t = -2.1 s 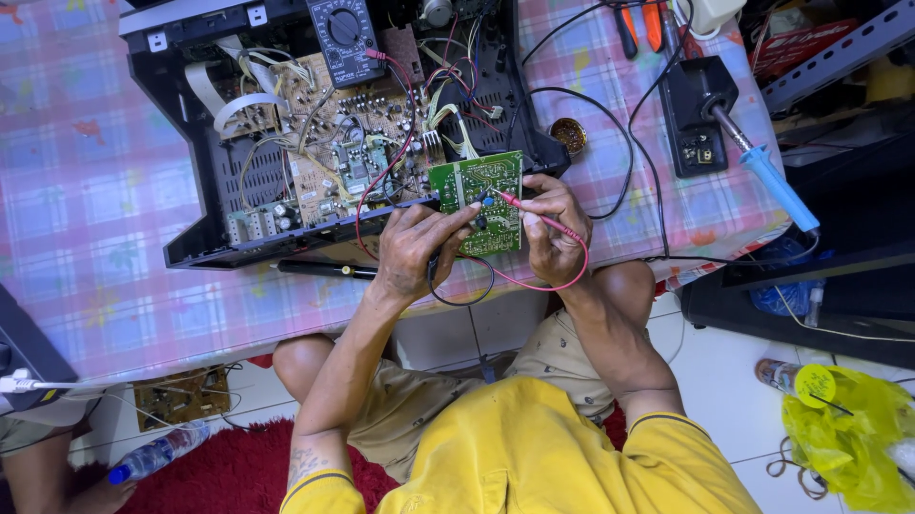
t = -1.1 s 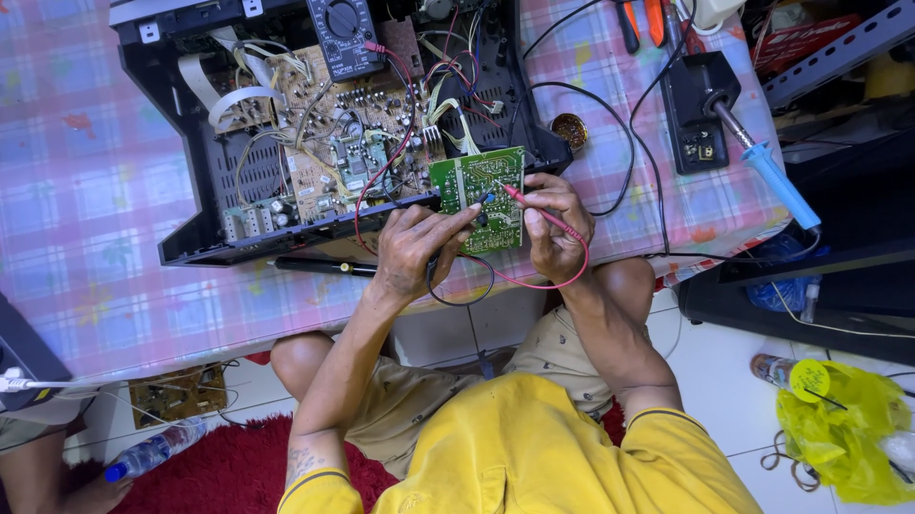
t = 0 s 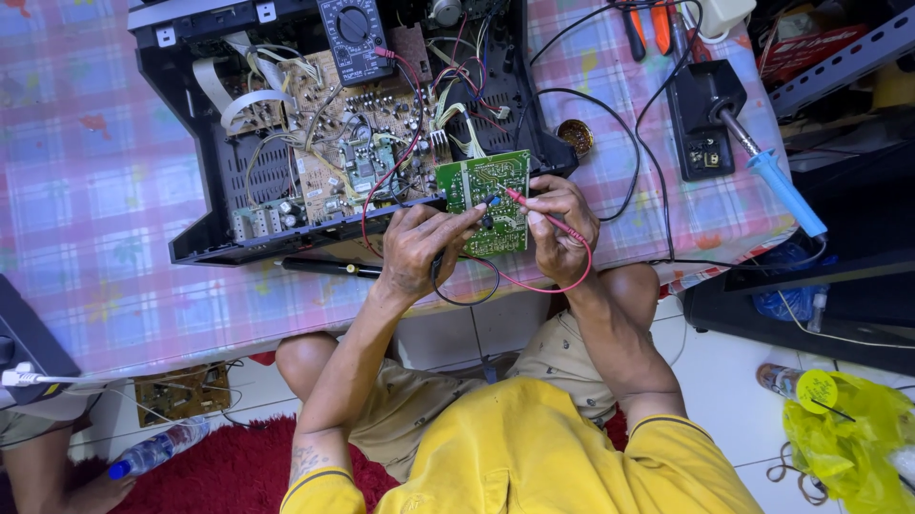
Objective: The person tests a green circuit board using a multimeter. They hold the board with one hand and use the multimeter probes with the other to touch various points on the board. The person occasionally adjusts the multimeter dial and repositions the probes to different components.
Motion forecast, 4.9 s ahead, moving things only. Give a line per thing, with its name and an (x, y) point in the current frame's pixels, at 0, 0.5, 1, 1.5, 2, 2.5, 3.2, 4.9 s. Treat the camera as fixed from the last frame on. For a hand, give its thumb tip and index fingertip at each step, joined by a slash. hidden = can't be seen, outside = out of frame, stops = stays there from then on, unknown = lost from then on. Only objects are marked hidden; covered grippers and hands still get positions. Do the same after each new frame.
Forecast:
red multimeter probe: (543, 213) (541, 213) (540, 213) (561, 250) (531, 282) (529, 281) (547, 291) hidden
black multimeter probe: (457, 234) (455, 240) (456, 236) (407, 281) (389, 288) (394, 291) (405, 291) (350, 292)
left hand: (465, 231)/(479, 212) (463, 230)/(479, 212) (464, 238)/(476, 216) (418, 279)/(429, 265) (406, 286)/(415, 274) (410, 287)/(420, 274) (420, 290)/(429, 275) (358, 289)/(363, 267)
right hand: (535, 208)/(527, 204) (533, 209)/(527, 205) (535, 209)/(529, 204) (554, 250)/(549, 239) (523, 280)/(521, 273) (521, 280)/(519, 273) (538, 288)/(534, 281) unknown

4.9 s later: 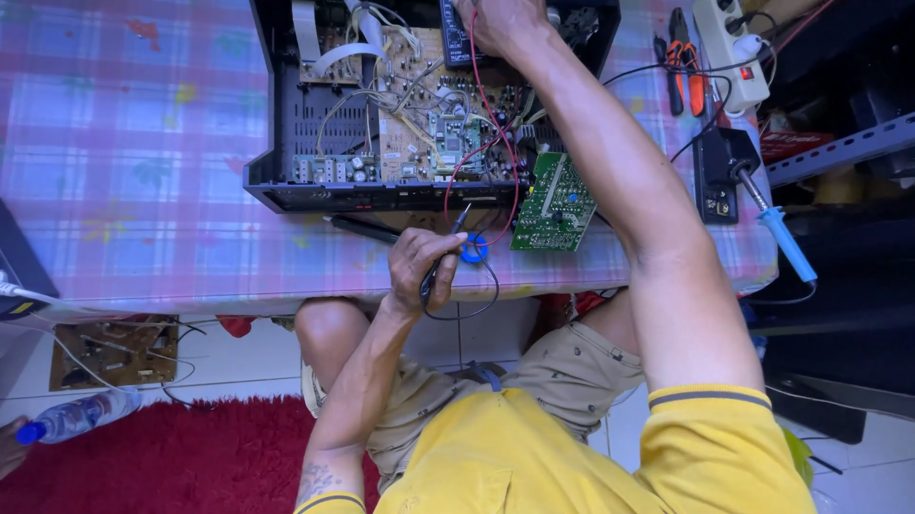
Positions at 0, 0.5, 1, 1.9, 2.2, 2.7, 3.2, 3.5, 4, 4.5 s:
red multimeter probe: hidden (465, 22) (489, 102) (542, 284) (508, 353) (559, 314) (567, 282) (562, 278) (561, 279) (580, 293)
black multimeter probe: (442, 258) (447, 255) (445, 258) (461, 275) (415, 261) (492, 276) (497, 275) (495, 275) (495, 273) (485, 281)
black digital multimeter: hidden (454, 28) (482, 49) stops
left hand: (452, 257)/(461, 237) (457, 256)/(465, 239) (457, 253)/(465, 237) (469, 277)/(478, 260) (416, 272)/(425, 251) (504, 275)/(513, 270) (507, 272)/(518, 266) (508, 271)/(517, 266) (507, 272)/(517, 265) (495, 280)/(507, 272)

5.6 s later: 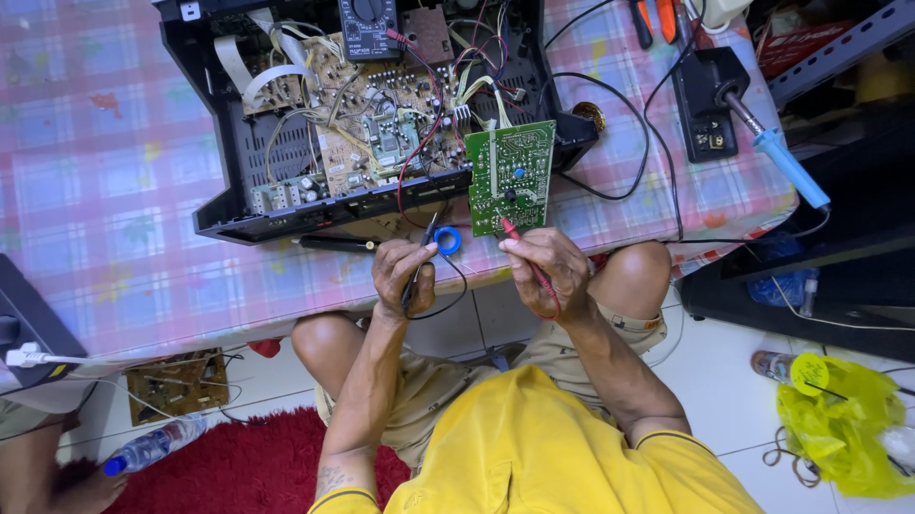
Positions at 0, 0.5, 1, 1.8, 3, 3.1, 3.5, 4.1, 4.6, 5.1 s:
red multimeter probe: (525, 253) (583, 127) outside outside (615, 3) (654, 74) (647, 169) (511, 331) (573, 200) (584, 177)
black multimeter probe: (419, 263) (415, 263) (397, 259) (454, 271) (430, 265) (430, 268) (415, 276) (407, 253) (420, 183) (445, 207)
black digital multimeter: (370, 26) (370, 26) (370, 26) (332, 4) (369, 21) stops
left hand: (428, 267)/(433, 249) (425, 269)/(429, 249) (408, 257)/(410, 238) (475, 271)/(468, 255) (462, 259)/(445, 254) (455, 267)/(447, 260) (429, 283)/(435, 269) (416, 249)/(419, 234) (420, 189)/(397, 146) (454, 213)/(453, 193)
right hand: (512, 255)/(505, 245) (566, 152)/(546, 125) outside (359, 12)/outside (573, 44)/(578, 6) (601, 120)/(626, 69) (644, 220)/(635, 179) (529, 343)/(488, 345) (560, 207)/(560, 185) (571, 175)/(562, 165)

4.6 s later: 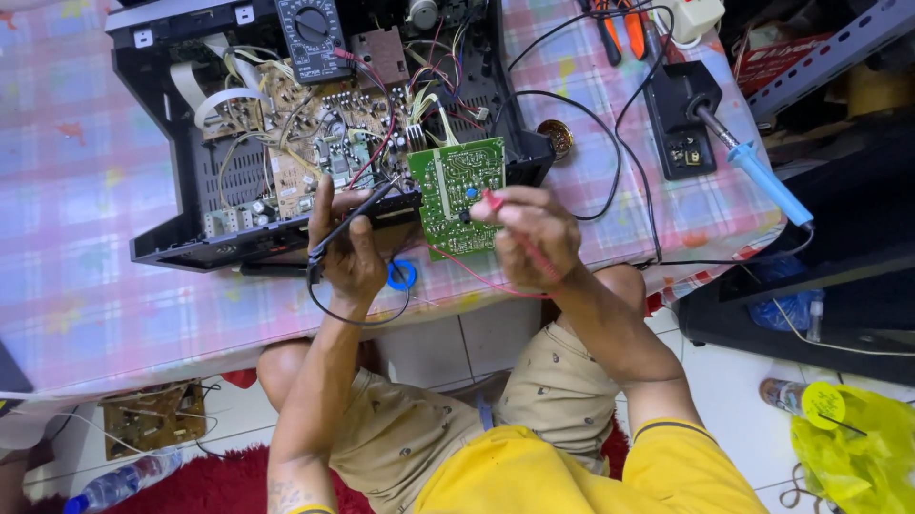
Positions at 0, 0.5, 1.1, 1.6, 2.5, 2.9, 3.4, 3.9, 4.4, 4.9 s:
red multimeter probe: (516, 231) (531, 206) (531, 194) (514, 192) (509, 196) (509, 195) (507, 193) (506, 192) (523, 195) (517, 194)
black multimeter probe: (353, 216) (385, 240) (412, 240) (420, 230) (422, 224) (423, 227) (423, 227) (423, 227) (436, 227) (440, 219)
left hand: (354, 222)/(325, 177) (394, 246)/(395, 225) (425, 244)/(426, 223) (426, 244)/(430, 218) (429, 237)/(432, 214) (429, 238)/(434, 213) (430, 236)/(434, 213) (431, 237)/(434, 214) (437, 240)/(447, 222) (442, 231)/(449, 209)
right hand: (501, 239)/(502, 216) (515, 205)/(509, 193) (514, 188)/(511, 186) (502, 193)/(499, 185) (491, 193)/(487, 188) (490, 193)/(487, 187) (490, 192)/(488, 187) (489, 192)/(489, 188) (507, 192)/(505, 189) (502, 191)/(498, 188)

